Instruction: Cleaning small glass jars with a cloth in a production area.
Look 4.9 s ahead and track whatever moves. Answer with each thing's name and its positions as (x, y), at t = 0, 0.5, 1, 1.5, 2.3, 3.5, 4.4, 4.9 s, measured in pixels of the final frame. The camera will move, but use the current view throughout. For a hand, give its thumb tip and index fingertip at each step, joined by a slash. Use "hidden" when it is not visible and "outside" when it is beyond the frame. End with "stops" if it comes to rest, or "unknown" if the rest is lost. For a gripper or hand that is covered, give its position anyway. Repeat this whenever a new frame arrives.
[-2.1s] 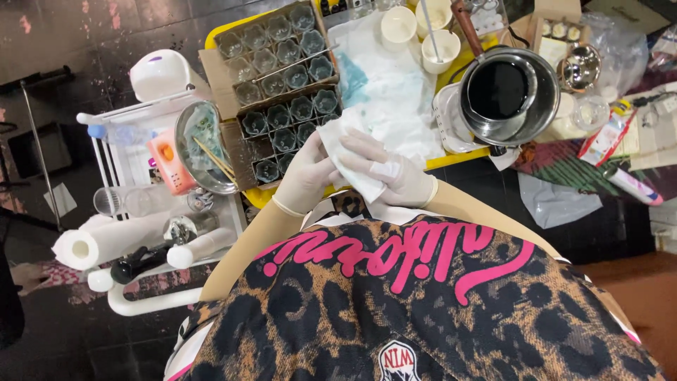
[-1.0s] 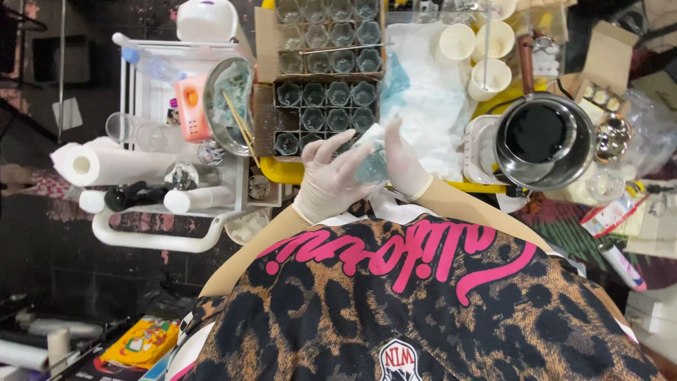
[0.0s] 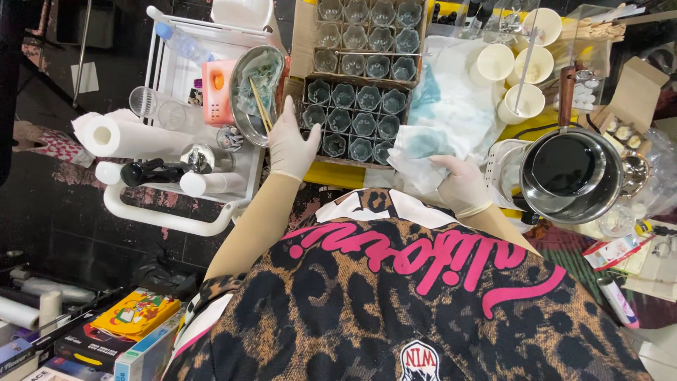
white cloth with blue stain: (420, 156) (416, 157) (418, 165) (390, 154) (405, 174) (417, 158) (418, 181) (429, 149)
small glass jar: (310, 142) (310, 142) (308, 139) (344, 145) (386, 143) (383, 141) (424, 162) (391, 135)
left hand: (318, 129)/(284, 95) (317, 151)/(296, 137) (318, 155)/(295, 136) (351, 161)/(340, 136) (403, 163)/(396, 129) (382, 142)/(399, 131) (436, 180)/(440, 147) (420, 158)/(402, 105)
right hand: (432, 164)/(411, 142) (429, 161)/(408, 140) (426, 182)/(422, 170) (411, 140)/(377, 136) (433, 123)/(389, 134) (420, 192)/(400, 177) (448, 112)/(412, 120) (428, 153)/(420, 133)

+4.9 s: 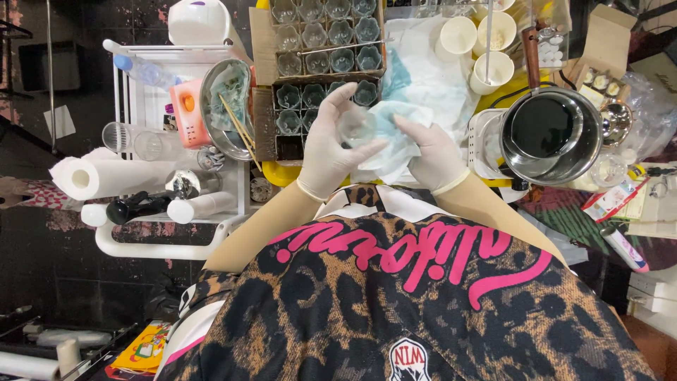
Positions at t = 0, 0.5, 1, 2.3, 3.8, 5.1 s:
white cloth with blue stain: (394, 135) (392, 133) (391, 137) (413, 123) (391, 146) (313, 156)
small glass jar: (357, 127) (348, 112) hidden (246, 117) stops
left hand: (382, 146)/(356, 96) (366, 137)/(334, 81) (366, 143)/(374, 103) (312, 149)/(282, 123) (377, 142)/(375, 109) (308, 166)/(310, 150)
right hand: (393, 140)/(382, 120) (407, 155)/(396, 121) (402, 140)/(388, 119) (439, 124)/(421, 111) (426, 155)/(406, 143) (354, 145)/(357, 122)

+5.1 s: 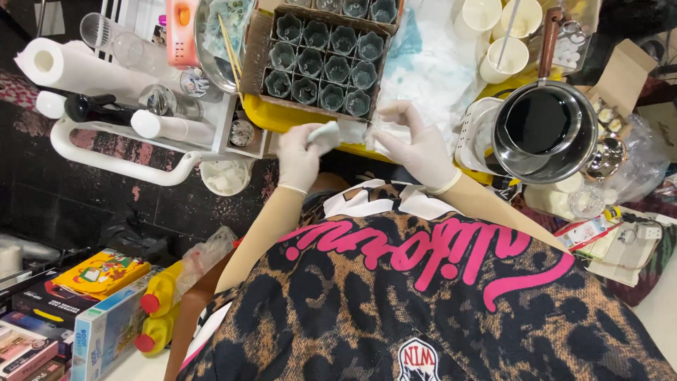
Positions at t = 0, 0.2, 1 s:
white cloth with blue stain: (325, 135) (313, 129) (337, 141)
left hand: (317, 145)/(324, 128) (311, 131)/(299, 120) (325, 128)/(301, 110)
right hand: (376, 137)/(385, 113) (384, 138)/(383, 121) (383, 80)/(385, 76)

